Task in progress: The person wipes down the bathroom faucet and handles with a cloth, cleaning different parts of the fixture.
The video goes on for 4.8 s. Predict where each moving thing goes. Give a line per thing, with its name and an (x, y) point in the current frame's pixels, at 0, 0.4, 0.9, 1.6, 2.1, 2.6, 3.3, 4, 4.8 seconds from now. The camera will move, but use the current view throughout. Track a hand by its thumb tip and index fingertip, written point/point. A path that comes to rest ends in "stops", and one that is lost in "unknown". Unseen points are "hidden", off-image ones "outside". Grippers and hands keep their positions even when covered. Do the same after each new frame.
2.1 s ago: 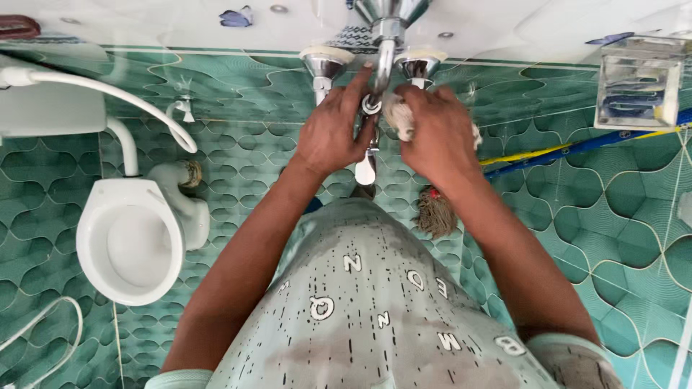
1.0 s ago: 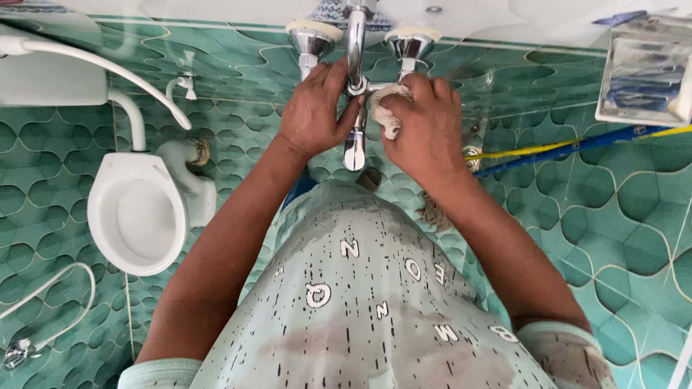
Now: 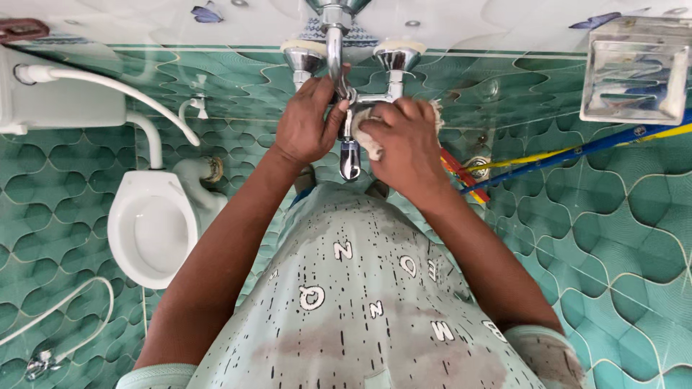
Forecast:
beige cleaning cloth: (370, 132) (394, 97) (410, 67) (407, 65) (425, 64) (425, 65) (411, 103) (411, 96) (407, 96)
left hand: (346, 101)/(344, 66) (361, 109)/(347, 80) (362, 106)/(348, 78) (361, 105)/(346, 83) (359, 104)/(348, 82) (356, 104)/(348, 81) stops
right hand: (374, 143)/(364, 124) (394, 107)/(398, 80) (416, 84)/(424, 60) (411, 81)/(421, 57) (420, 67)/(432, 47) (421, 63)/(436, 43) (419, 86)/(426, 67) (421, 67)/(424, 57) (423, 63)/(428, 56)

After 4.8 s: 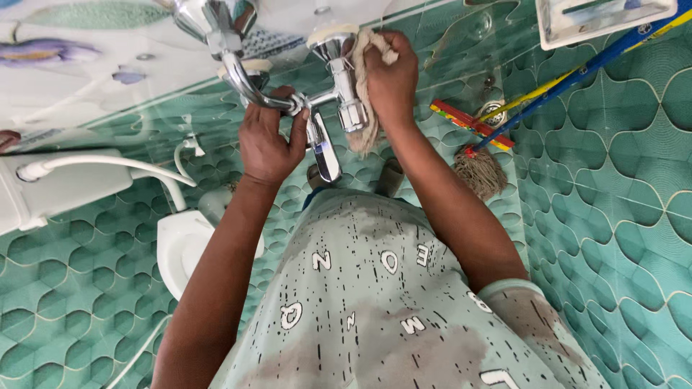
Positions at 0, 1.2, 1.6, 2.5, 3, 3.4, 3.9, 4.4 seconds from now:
beige cleaning cloth: (363, 84) (378, 119) (376, 118) (345, 104) (342, 63) (334, 77) (377, 103) (380, 109)
left hand: (303, 110)/(290, 91) (303, 108)/(290, 89) (302, 111)/(290, 95) (301, 113)/(288, 94) (305, 118)/(287, 100) (304, 121)/(290, 100) (303, 129)/(293, 99) (297, 132)/(286, 98)
right hand: (368, 46)/(371, 38) (365, 91)/(354, 70) (365, 93)/(355, 77) (347, 105)/(337, 96) (344, 74)/(335, 53) (336, 84)/(325, 64) (312, 86)/(307, 71) (315, 94)/(310, 79)

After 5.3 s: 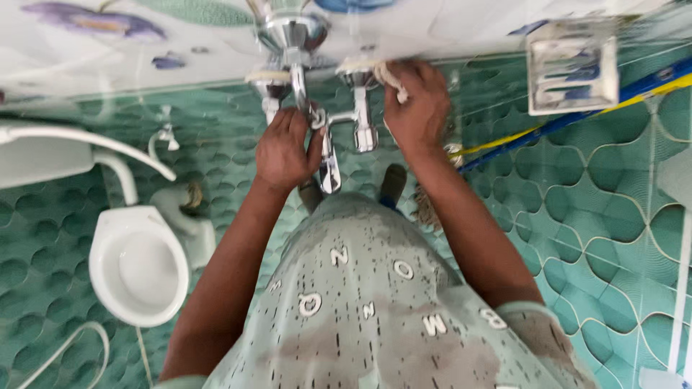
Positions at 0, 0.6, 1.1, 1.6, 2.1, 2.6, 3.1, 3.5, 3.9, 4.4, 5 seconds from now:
beige cleaning cloth: (391, 81) (369, 119) (366, 122) (375, 146) (369, 141) (383, 129) (339, 102) (387, 116) (334, 130) stops
left hand: (319, 130)/(307, 111) (310, 129)/(304, 108) (312, 127)/(305, 106) (312, 126)/(305, 104) (311, 123)/(304, 103) (307, 126)/(296, 109) (305, 133)/(295, 112) (302, 135)/(293, 111) (300, 135)/(293, 112) (297, 133)/(290, 112) (296, 132)/(287, 110)
right hand: (387, 81)/(385, 58) (374, 90)/(375, 83) (369, 87)/(370, 84) (367, 107)/(365, 100) (362, 98)/(359, 94) (377, 95)/(374, 83) (339, 125)/(327, 93) (331, 123)/(326, 104) (340, 137)/(326, 113) (341, 121)/(325, 96) (345, 131)/(326, 109)

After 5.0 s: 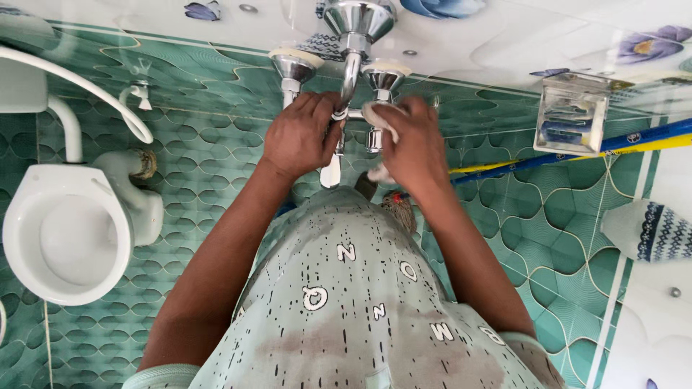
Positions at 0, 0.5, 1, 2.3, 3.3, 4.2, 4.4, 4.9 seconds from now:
beige cleaning cloth: (378, 124) (375, 121) (382, 118) (403, 133) (390, 129) (383, 142) (386, 175) (383, 171)
right hand: (388, 132)/(375, 106) (375, 131)/(363, 101) (388, 129)/(378, 105) (412, 121)/(403, 98) (400, 112)/(403, 97) (390, 122)/(387, 106) (388, 150)/(382, 134) (386, 142)/(381, 129)

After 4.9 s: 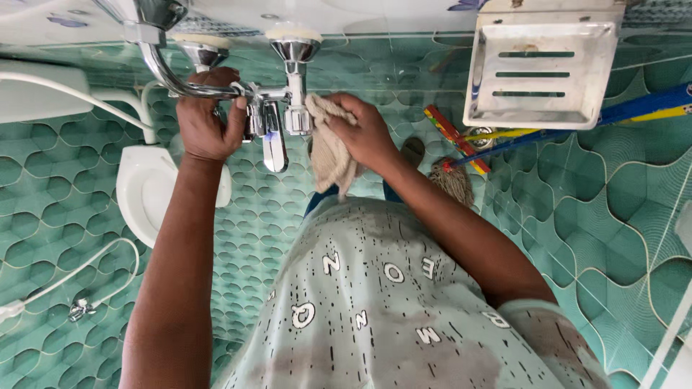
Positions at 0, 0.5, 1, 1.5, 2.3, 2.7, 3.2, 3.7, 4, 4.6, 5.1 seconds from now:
beige cleaning cloth: (331, 146) (321, 126) (320, 124) (327, 155) (318, 153) (314, 153) (315, 140) (304, 129) (285, 124) (265, 127) (309, 146)
left hand: (242, 94)/(235, 78) (243, 96)/(238, 81) (245, 97)/(238, 83) (242, 96)/(237, 81) (240, 94)/(234, 79) (231, 91)/(222, 74) (239, 86)/(226, 87) (236, 92)/(220, 78) (239, 89)/(225, 78) (228, 90)/(212, 75) (227, 95)/(213, 79)
right hand: (327, 113)/(322, 98) (324, 99)/(320, 85) (323, 105)/(319, 85) (325, 125)/(323, 106) (319, 121)/(318, 103) (315, 121)/(317, 106) (318, 115)/(325, 99) (310, 105)/(313, 91) (288, 114)/(282, 98) (273, 142)/(257, 126) (306, 150)/(303, 137)

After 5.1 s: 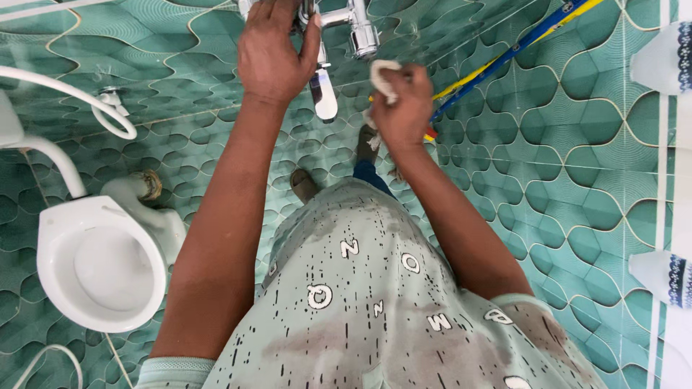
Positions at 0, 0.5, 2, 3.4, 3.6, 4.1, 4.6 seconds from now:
beige cleaning cloth: (384, 82) (369, 83) (365, 89) (287, 167) (269, 158) (263, 143) (262, 157)
left hand: (314, 18)/outside (317, 15)/(301, 2) (321, 8)/outside (270, 157)/(260, 146) (249, 153)/(230, 146) (242, 145)/(225, 122) (246, 161)/(220, 136)
right hand: (378, 89)/(380, 69) (377, 74)/(386, 58) (382, 61)/(395, 52) (386, 144)/(364, 140) (378, 147)/(365, 145) (360, 161)/(359, 157) (356, 160)/(354, 158)

